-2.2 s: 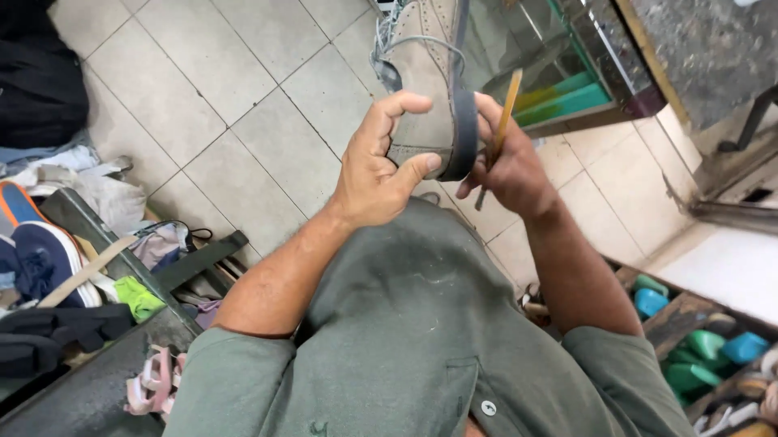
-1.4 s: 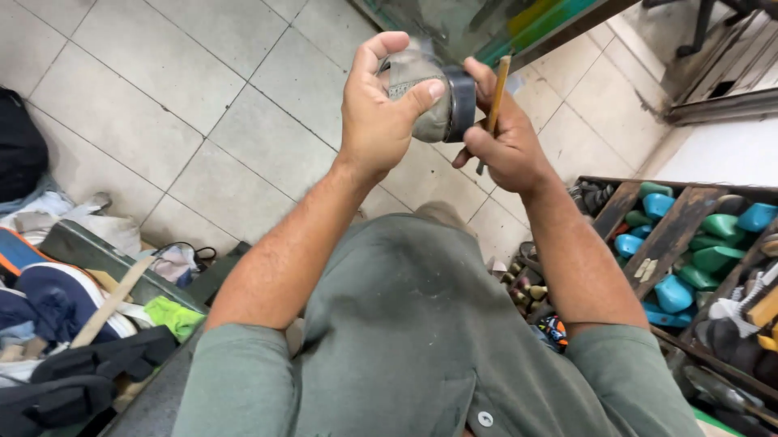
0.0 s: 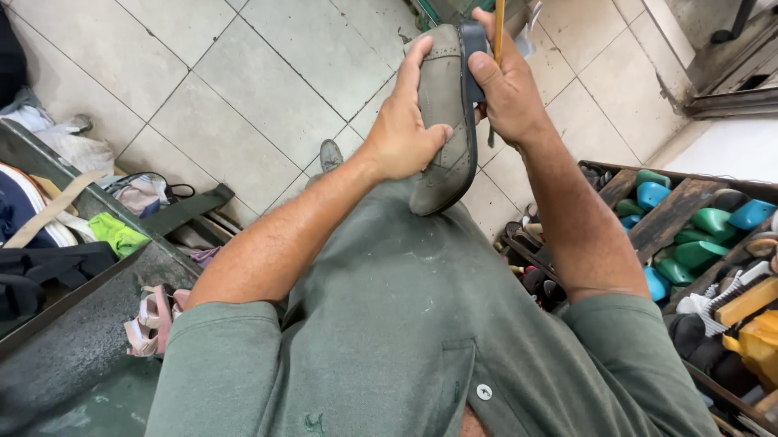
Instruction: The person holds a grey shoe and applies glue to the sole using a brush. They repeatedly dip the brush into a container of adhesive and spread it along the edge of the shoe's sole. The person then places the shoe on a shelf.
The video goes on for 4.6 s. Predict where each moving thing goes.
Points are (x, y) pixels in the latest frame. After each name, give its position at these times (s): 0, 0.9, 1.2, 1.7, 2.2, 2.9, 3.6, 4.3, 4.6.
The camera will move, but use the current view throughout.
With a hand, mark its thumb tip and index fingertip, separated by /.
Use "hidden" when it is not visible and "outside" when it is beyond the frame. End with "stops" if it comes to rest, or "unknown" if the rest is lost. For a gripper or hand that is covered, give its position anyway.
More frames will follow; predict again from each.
grey suede brogue shoe: (447, 119) (465, 101) (449, 91) (446, 98) (452, 97) (466, 119) (458, 106) (542, 67) (618, 76)
wooden-handled glue brush: (497, 55) (549, 67) (568, 74) (549, 98) (608, 77) (574, 57) (538, 74) (651, 79) (662, 137)
left hand: (447, 129)/(428, 37) (476, 99)/outside (469, 59)/(466, 2) (498, 61)/(492, 2) (512, 57)/outside (491, 112)/(496, 26) (479, 123)/(468, 14) (530, 73)/(535, 17) (647, 134)/(655, 49)
right hand: (478, 55)/(476, 12) (497, 124)/(502, 51) (498, 109)/(540, 26) (505, 102)/(539, 3) (520, 102)/(528, 51) (528, 99)/outside (493, 125)/(535, 2) (548, 110)/(650, 14) (575, 126)/(707, 70)

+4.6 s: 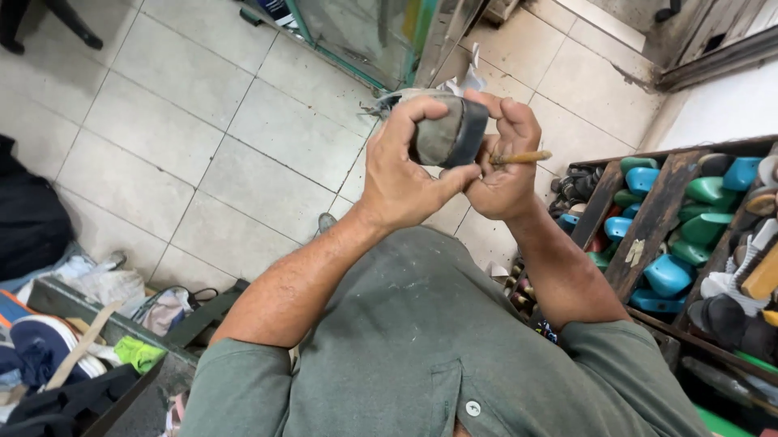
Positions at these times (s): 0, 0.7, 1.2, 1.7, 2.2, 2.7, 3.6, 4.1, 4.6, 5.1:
grey suede brogue shoe: (440, 126) (632, 59) outside outside outside outside outside hidden hidden hidden
wooden-handled glue brush: (511, 159) (675, 94) outside outside outside outside outside outside outside outside
left hand: (479, 165)/(439, 105) (653, 110)/(654, 59) outside outside outside outside outside unknown
right hand: (443, 168)/(513, 100) (667, 84)/(660, 79) outside outside outside outside outside outside outside outside

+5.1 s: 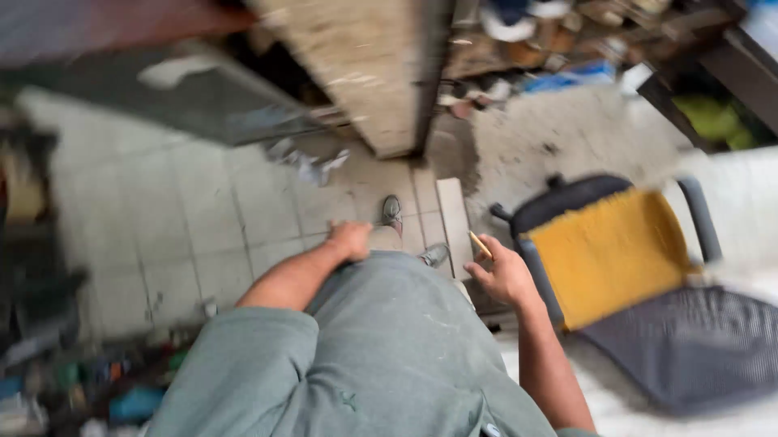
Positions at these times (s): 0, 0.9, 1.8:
wooden-handled glue brush: (485, 250) (98, 188) outside
left hand: (367, 249)/(369, 236) outside/(7, 174) outside
right hand: (469, 268)/(477, 241) (102, 197)/(75, 175) outside

